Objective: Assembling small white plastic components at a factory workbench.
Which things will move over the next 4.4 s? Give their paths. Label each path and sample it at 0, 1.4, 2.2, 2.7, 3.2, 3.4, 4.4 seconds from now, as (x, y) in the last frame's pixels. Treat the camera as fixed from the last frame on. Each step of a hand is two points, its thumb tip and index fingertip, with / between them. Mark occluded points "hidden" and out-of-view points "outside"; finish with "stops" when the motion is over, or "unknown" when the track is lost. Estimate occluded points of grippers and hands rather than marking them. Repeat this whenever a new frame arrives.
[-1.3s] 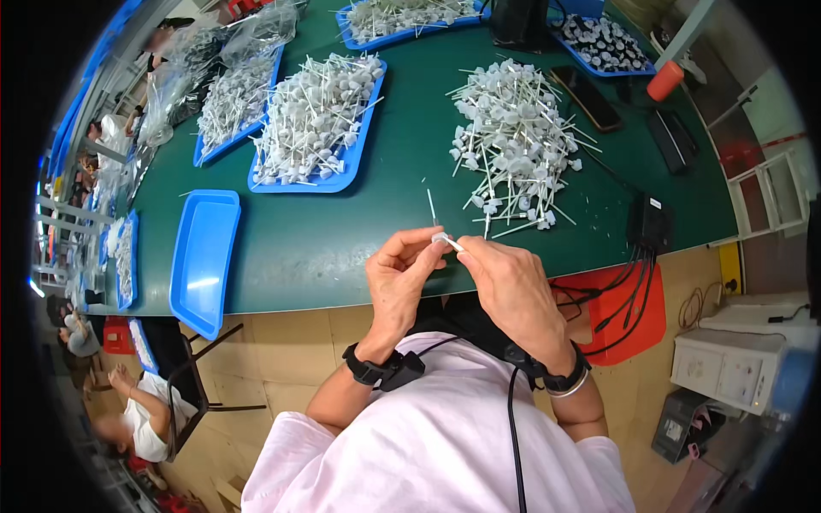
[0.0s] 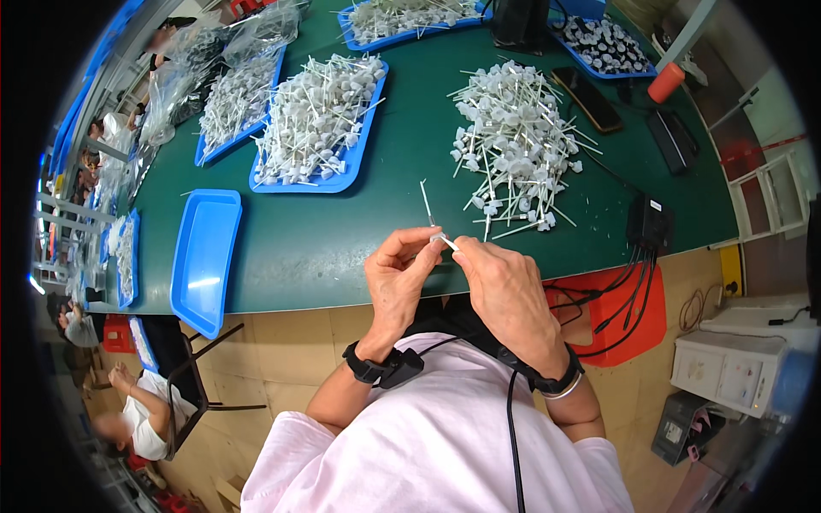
white-tipped tweezers: (454, 248) (452, 243) (449, 236) (443, 235) (486, 247) (556, 251) (468, 262)
left hand: (437, 244)/(435, 231) (436, 241)/(436, 229) (431, 234)/(437, 222) (432, 238)/(434, 226) (292, 100)/(289, 90) (326, 104)/(321, 94) (441, 258)/(433, 248)
right hand: (460, 256)/(466, 255) (456, 254)/(465, 248) (466, 255)/(463, 240) (463, 256)/(463, 243) (492, 256)/(498, 246) (562, 263)/(564, 251) (472, 275)/(473, 253)

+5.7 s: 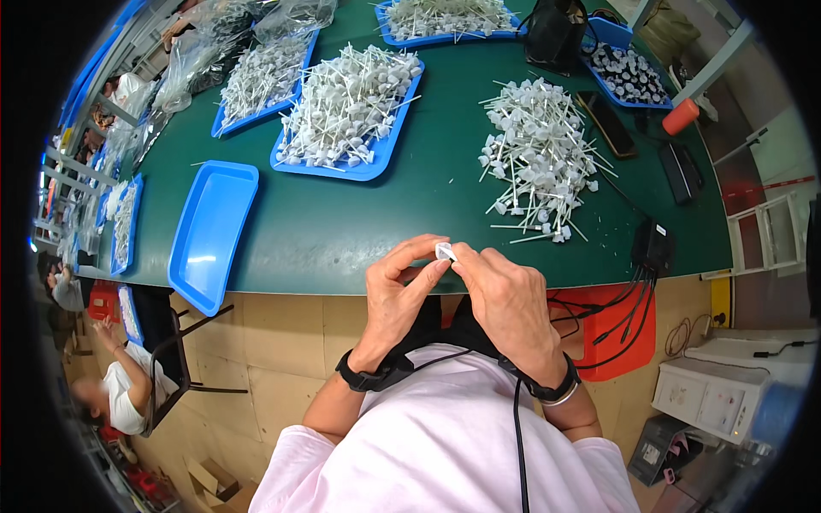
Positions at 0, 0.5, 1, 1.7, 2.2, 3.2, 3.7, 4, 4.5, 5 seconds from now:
white plastic component with stem: (443, 250) (443, 249) (440, 246) (437, 245) (438, 239) stops
left hand: (442, 265)/(445, 243) (442, 261)/(444, 237) (441, 263)/(442, 240) (435, 256)/(438, 236) (433, 243)/(438, 230) (443, 246)/(438, 229) stops

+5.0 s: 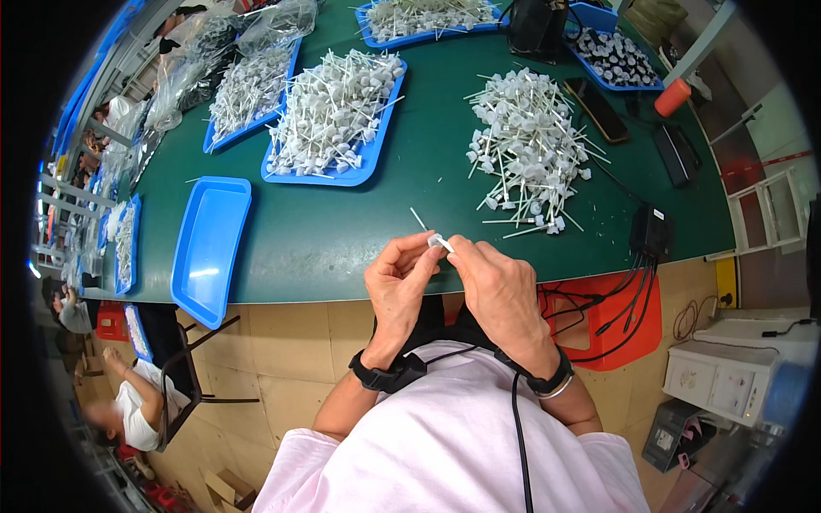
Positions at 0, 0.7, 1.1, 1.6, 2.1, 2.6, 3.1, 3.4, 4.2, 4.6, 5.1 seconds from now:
white-tipped tweezers: (448, 246) (453, 251) (454, 248) (454, 251) (462, 256) (449, 245) (442, 244) stops
right hand: (457, 259)/(457, 246) (456, 253)/(454, 260) (460, 247)/(455, 261) (460, 253)/(458, 257) (469, 259)/(465, 262) (456, 255)/(459, 248) (457, 264)/(456, 251) (459, 259)/(454, 244) stops

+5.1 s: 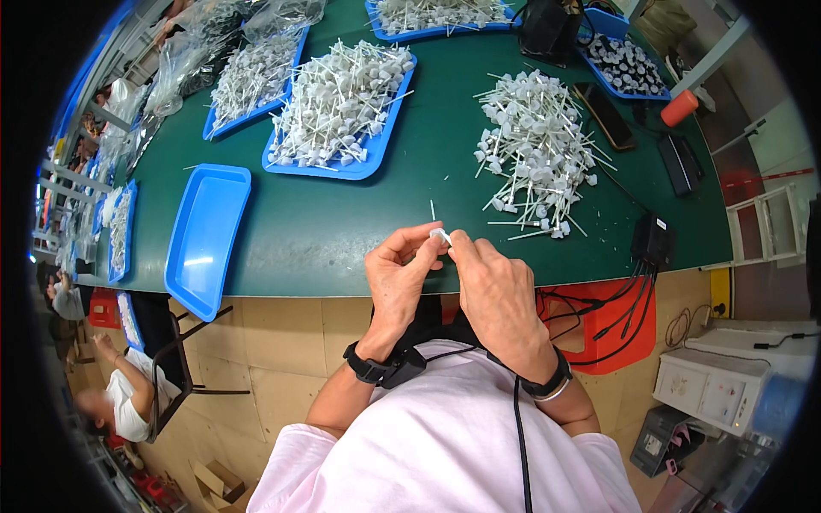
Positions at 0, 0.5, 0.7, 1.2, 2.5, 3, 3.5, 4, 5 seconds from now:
white-tipped tweezers: (448, 240) (448, 242) (448, 246) (466, 246) (450, 241) (470, 238) (474, 238) (488, 256) (537, 246)
left hand: (436, 239)/(437, 225) (438, 243)/(438, 230) (437, 246)/(438, 234) (436, 241)/(439, 230) (437, 244)/(436, 227) (436, 233)/(436, 218) (433, 221)/(435, 213) (322, 97)/(322, 83) (479, 216)/(490, 203)
right hand: (461, 263)/(463, 244) (462, 266)/(463, 250) (464, 264)/(465, 254) (472, 256)/(478, 252) (464, 261)/(466, 254) (476, 249)/(484, 245) (478, 248)/(483, 237) (496, 268)/(499, 251) (535, 258)/(539, 237)

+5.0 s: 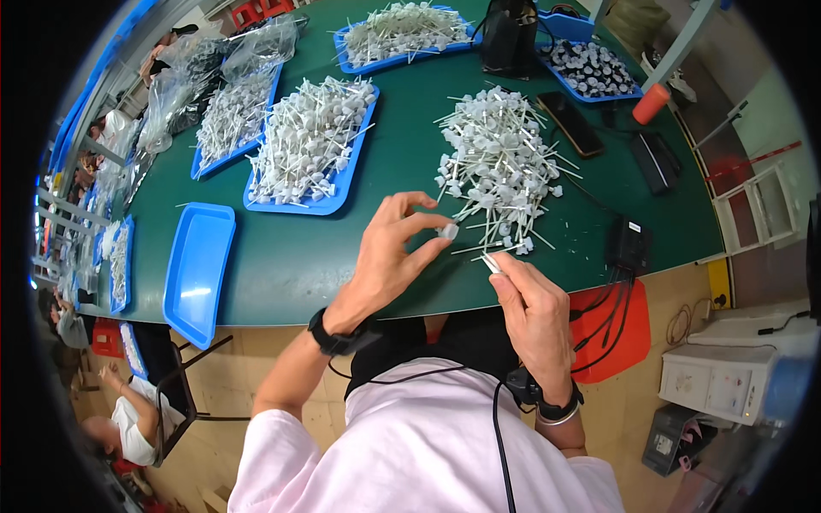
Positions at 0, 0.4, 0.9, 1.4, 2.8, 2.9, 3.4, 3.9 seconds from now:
white-tipped tweezers: (493, 265) (419, 261) (418, 264) (419, 266) (419, 273) (415, 274) (415, 264) (415, 263)
white plastic component with stem: (446, 231) (410, 255) (409, 260) (412, 262) (407, 262) (404, 262) (401, 254) (401, 254)
left hand: (440, 240)/(449, 227) (407, 268)/(410, 249) (407, 273)/(408, 253) (412, 275)/(410, 253) (401, 267)/(405, 254) (399, 266)/(405, 256) (401, 262)/(399, 249) (405, 264)/(399, 251)
right hand: (492, 277)/(495, 256) (424, 272)/(424, 254) (424, 275)/(424, 257) (426, 273)/(427, 265) (423, 278)/(423, 272) (421, 281)/(419, 269) (420, 277)/(419, 257) (427, 278)/(420, 257)

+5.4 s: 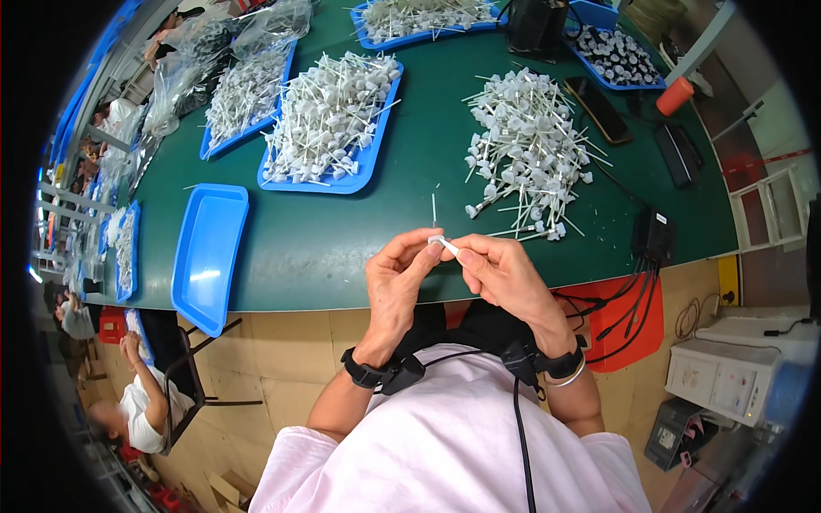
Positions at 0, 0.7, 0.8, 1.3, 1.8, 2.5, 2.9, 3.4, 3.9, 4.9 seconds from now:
white-tipped tweezers: (453, 250) (457, 250) (454, 250) (446, 250) (439, 254) (441, 252) (439, 254) (459, 247) (425, 245) (425, 238)
white plastic component with stem: (435, 237) (434, 240) (432, 240) (429, 241) (425, 246) (427, 245) (426, 246) (425, 238) (418, 236) (401, 224)
left hand: (436, 247)/(435, 230) (435, 245)/(436, 234) (435, 245)/(435, 235) (434, 246)/(434, 238) (430, 253)/(429, 243) (430, 250)/(430, 241) (429, 252)/(429, 243) (419, 243)/(427, 230) (412, 241)/(419, 229) (397, 229)/(399, 213)
right hand: (457, 249)/(441, 258) (463, 256)/(458, 246) (461, 258)/(460, 250) (458, 262)/(457, 251) (457, 272)/(457, 256) (459, 276)/(456, 253) (457, 276)/(457, 259) (465, 262)/(469, 248) (448, 264)/(437, 244) (436, 252)/(440, 241)

